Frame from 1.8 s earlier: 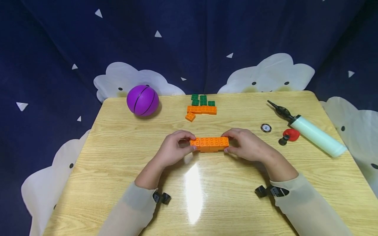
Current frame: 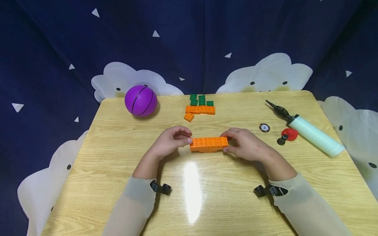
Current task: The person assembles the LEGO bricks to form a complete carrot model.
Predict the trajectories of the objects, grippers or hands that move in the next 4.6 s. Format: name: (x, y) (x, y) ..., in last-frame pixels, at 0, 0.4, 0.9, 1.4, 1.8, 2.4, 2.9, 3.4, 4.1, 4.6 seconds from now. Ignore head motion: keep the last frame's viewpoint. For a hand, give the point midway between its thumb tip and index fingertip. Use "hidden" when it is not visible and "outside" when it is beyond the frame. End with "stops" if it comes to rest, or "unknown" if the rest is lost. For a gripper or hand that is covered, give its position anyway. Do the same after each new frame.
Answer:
small orange LEGO brick: (189, 117) (189, 117) (189, 116) (188, 118) (188, 121) (192, 128) (194, 136) (198, 141) stops
left hand: (193, 137) (190, 120) (192, 117) (189, 119) (189, 122) (192, 128) (195, 138) (198, 142) stops

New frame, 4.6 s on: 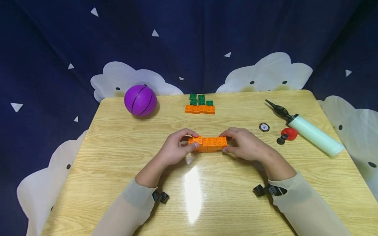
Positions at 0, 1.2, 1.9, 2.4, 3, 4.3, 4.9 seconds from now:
small orange LEGO brick: (189, 109) (189, 109) (189, 109) (189, 109) (189, 112) (200, 128) (209, 138)
left hand: (200, 141) (192, 125) (188, 111) (190, 108) (189, 113) (203, 128) (212, 139)

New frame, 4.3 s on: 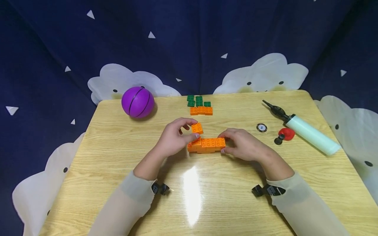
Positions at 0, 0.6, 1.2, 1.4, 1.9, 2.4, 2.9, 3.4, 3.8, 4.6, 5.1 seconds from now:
small orange LEGO brick: (197, 128) (206, 139) (205, 140) (205, 140) (206, 141) (205, 141) hidden hidden hidden hidden hidden
small orange LEGO brick: (209, 111) (209, 111) (209, 111) (209, 111) (209, 111) (209, 111) (209, 111) (209, 111) (209, 111) (208, 111) (212, 119)
left hand: (200, 129) (209, 139) (208, 141) (208, 141) (208, 142) (207, 142) (195, 144) stops
right hand: (221, 145) (221, 145) (221, 145) (221, 145) (221, 145) (221, 146) (221, 145) (225, 141) (222, 127) (210, 112) (214, 120)

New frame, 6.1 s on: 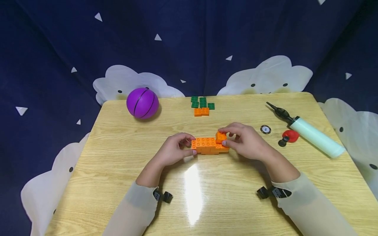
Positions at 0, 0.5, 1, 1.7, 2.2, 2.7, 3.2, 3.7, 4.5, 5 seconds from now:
small orange LEGO brick: (206, 112) (206, 112) (206, 112) (206, 112) (206, 112) (206, 112) (207, 114) (211, 120) (212, 124) (208, 132)
right hand: (222, 137) (221, 142) (220, 143) (220, 140) (216, 123) (210, 116) (209, 118) (213, 121) (214, 124) (209, 132)

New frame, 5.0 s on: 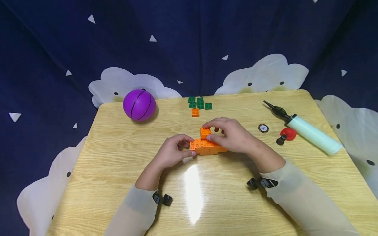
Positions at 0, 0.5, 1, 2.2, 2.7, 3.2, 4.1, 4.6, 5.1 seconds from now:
orange LEGO carrot body: (209, 147) (208, 145) (206, 142) stops
small orange LEGO brick: (196, 113) (196, 113) (196, 113) (196, 113) (196, 113) (196, 113) (195, 113) (198, 118) (204, 122)
right hand: (207, 132) (205, 139) (203, 136) (203, 137) (202, 137) (205, 125) (199, 115) (201, 120) (207, 122)

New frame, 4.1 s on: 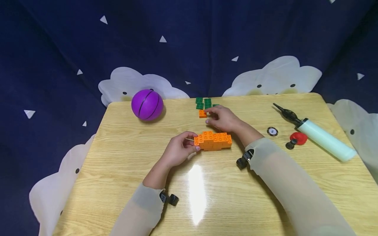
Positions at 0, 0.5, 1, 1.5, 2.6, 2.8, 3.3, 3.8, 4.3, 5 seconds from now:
small orange LEGO brick: (203, 114) (206, 119) (211, 123) (217, 121) (218, 134) (218, 135) (218, 135) (218, 136) hidden hidden
right hand: (206, 116) (209, 121) (214, 124) (219, 121) (220, 134) (219, 135) (219, 136) (219, 136) (223, 125) (221, 114)

